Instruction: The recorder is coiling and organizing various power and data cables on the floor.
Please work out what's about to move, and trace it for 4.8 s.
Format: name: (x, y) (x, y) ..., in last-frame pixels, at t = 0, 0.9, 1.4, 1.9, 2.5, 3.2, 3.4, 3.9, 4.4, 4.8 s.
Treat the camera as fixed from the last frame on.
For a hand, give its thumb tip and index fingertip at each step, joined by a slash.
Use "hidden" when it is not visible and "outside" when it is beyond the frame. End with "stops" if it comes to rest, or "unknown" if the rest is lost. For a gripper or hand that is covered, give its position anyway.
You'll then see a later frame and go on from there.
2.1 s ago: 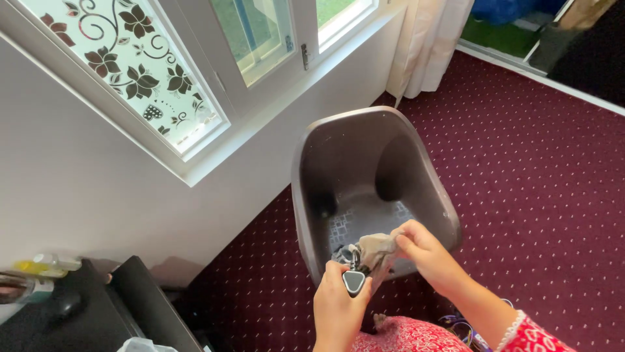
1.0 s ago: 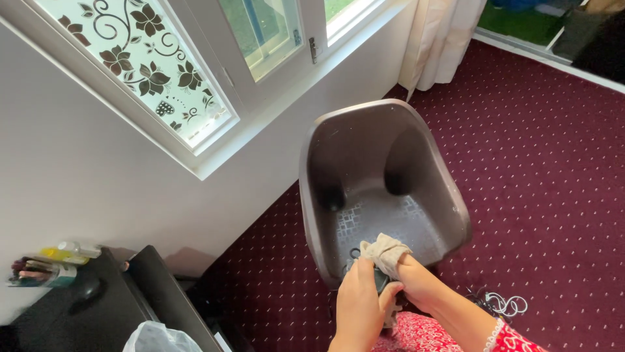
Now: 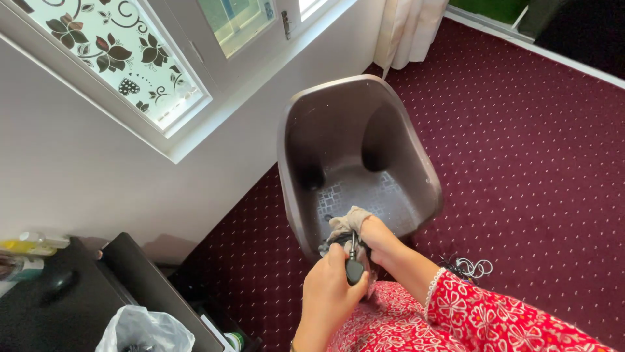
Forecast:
beige and gray patterned cloth: (348, 227) (357, 264) (387, 266) (406, 259) (413, 254) (402, 252) (394, 253) (415, 262) (411, 254) (412, 269)
black power cable: (353, 262) (359, 270) (384, 287) (405, 267) (407, 263) (408, 263) (410, 318) (409, 280) (408, 260) (408, 279)
left hand: (366, 275)/(344, 260) (368, 283)/(351, 284) (360, 317)/(347, 317) (410, 283)/(397, 285) (406, 269)/(400, 263) (414, 269)/(407, 275) (410, 270)/(403, 278) (409, 300)/(398, 306) (419, 269)/(419, 285) (405, 305)/(395, 320)
right hand: (347, 214)/(345, 221) (364, 247)/(364, 252) (398, 234)/(402, 241) (413, 236)/(400, 242) (407, 241)/(404, 245) (405, 242)/(395, 243) (392, 245)/(392, 249) (413, 233)/(417, 244) (407, 239)/(408, 243) (415, 234)/(413, 242)

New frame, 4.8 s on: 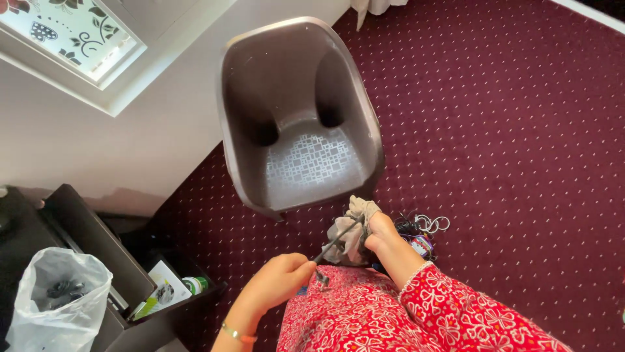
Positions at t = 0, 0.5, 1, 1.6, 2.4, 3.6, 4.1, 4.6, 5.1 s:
beige and gray patterned cloth: (352, 231) (348, 223) (354, 226) (347, 218) (343, 224) (342, 222) (343, 227) (340, 222) (358, 222)
black power cable: (336, 240) (339, 227) (344, 231) (343, 224) (336, 228) (348, 235) (349, 250) (350, 234) (344, 240)
left hand: (315, 264)/(306, 278) (345, 235)/(338, 240) (329, 247)/(321, 254) (343, 233)/(342, 245) (319, 249)/(314, 261) (335, 249)/(331, 258) (335, 262)/(328, 279) (346, 243)/(345, 252) (318, 268)/(311, 283)
right hand: (358, 196)/(355, 204) (350, 203)/(346, 210) (358, 192)/(359, 200) (345, 201)/(348, 208) (347, 193)/(344, 201) (350, 201)/(354, 207) (352, 203)/(355, 211) (345, 203)/(344, 210) (360, 195)/(362, 207)

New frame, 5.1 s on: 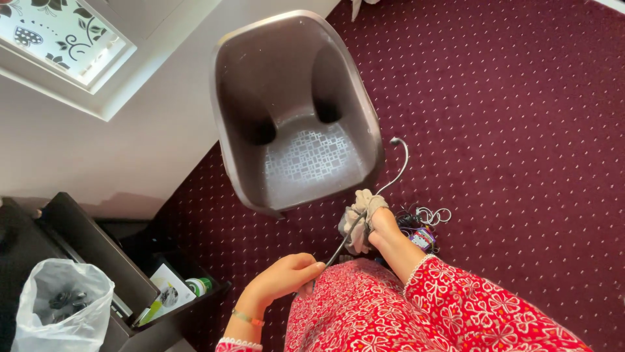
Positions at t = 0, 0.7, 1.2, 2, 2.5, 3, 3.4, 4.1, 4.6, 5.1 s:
beige and gray patterned cloth: (360, 219) (339, 219) (350, 210) (346, 209) (351, 196) (332, 212) (323, 233) (298, 242) (293, 249) (299, 249)
black power cable: (347, 238) (344, 225) (332, 238) (348, 229) (335, 247) (323, 262) (311, 277) (276, 254) (277, 243) (280, 281)
left hand: (321, 268)/(314, 283) (335, 235)/(338, 248) (314, 261)/(311, 279) (333, 249)/(325, 257) (319, 267)/(308, 277) (307, 272)/(298, 279) (294, 281)/(288, 286) (251, 255)/(251, 252) (250, 246)/(250, 245) (267, 268)/(257, 251)
right hand: (362, 191)/(364, 203) (347, 197)/(336, 199) (357, 187)/(352, 196) (367, 189)/(365, 195) (369, 179)/(347, 178) (340, 185)/(331, 189) (344, 192)/(335, 203) (303, 220)/(294, 222) (297, 229)/(281, 228) (303, 236)/(289, 233)

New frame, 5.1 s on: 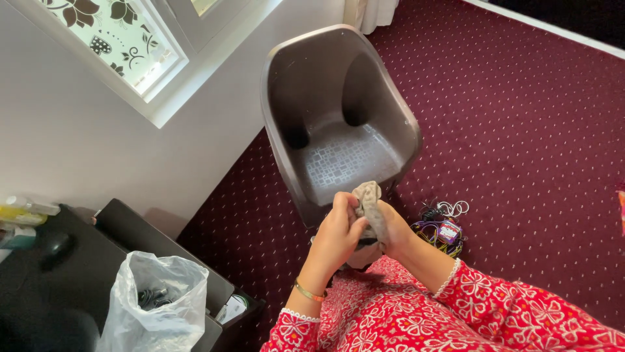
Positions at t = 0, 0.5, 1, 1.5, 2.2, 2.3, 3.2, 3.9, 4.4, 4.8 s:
beige and gray patterned cloth: (369, 215) (369, 217) (376, 206) (373, 210) (354, 231) (358, 233) (348, 240) (362, 217) (366, 214) (361, 218)
black power cable: (365, 239) (364, 262) (366, 214) (364, 218) (323, 200) (325, 202) (254, 204) (304, 202) (306, 192) (305, 188)
left hand: (364, 217)/(353, 204) (368, 223)/(354, 210) (375, 223)/(361, 216) (363, 223)/(359, 212) (296, 188)/(298, 187) (288, 190)/(291, 188) (273, 192)/(293, 189) (329, 189)/(349, 188) (320, 187)/(337, 170) (316, 178)/(338, 182)
right hand: (372, 202)/(357, 203) (371, 200)/(358, 202) (382, 196)/(355, 194) (371, 208)/(350, 206) (364, 217)/(351, 215) (369, 217)/(356, 214) (359, 226)/(345, 218) (367, 215)/(354, 204) (375, 207)/(362, 197) (374, 212)/(361, 201)

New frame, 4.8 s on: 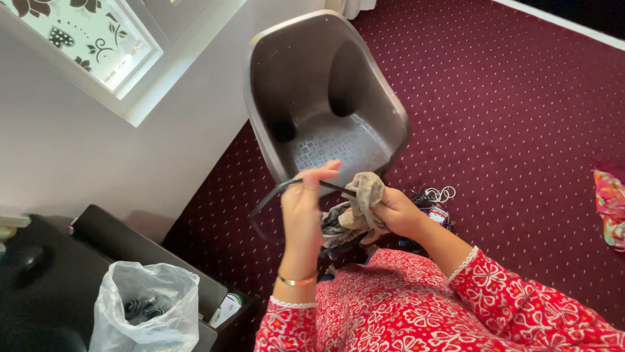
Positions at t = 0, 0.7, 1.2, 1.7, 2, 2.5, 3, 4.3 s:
beige and gray patterned cloth: (355, 210) (355, 211) (359, 212) (349, 221) (352, 217) (347, 220) (366, 218) (331, 164)
black power cable: (298, 182) (307, 187) (305, 186) (297, 192) (288, 180) (277, 186) (246, 181) (225, 219)
left hand: (309, 172)/(333, 176) (321, 176)/(348, 174) (334, 180)/(346, 165) (294, 182)/(313, 182) (289, 186)/(305, 168) (232, 172)/(250, 178) (151, 161)/(174, 167) (167, 185)/(189, 182)
right hand: (369, 204)/(355, 193) (361, 200)/(347, 192) (368, 202)/(351, 190) (359, 209)/(342, 203) (359, 210)/(343, 202) (355, 207)/(342, 201) (373, 200)/(364, 197) (347, 138)/(343, 133)

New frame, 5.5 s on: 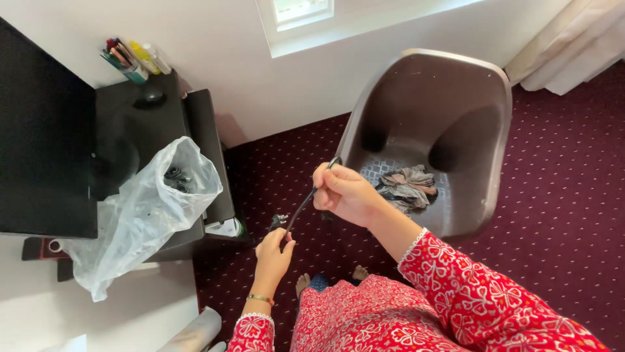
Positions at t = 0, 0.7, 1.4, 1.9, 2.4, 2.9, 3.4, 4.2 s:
black power cable: (305, 203) (298, 213) (282, 190) (256, 184) (250, 226) (267, 209) (243, 192) (256, 210)
left hand: (297, 244)/(291, 240) (241, 235)/(249, 246) (232, 195)/(247, 202) (223, 180)/(243, 165) (256, 195)/(278, 201) (252, 206)/(272, 197) (233, 198)/(260, 173) (252, 215)/(269, 220)
right hand: (330, 170)/(325, 182) (407, 188)/(397, 191) (301, 217)/(301, 213) (267, 231)/(271, 221) (244, 218)/(249, 215) (273, 201)/(282, 199) (265, 223)/(278, 218) (268, 189)/(272, 190)

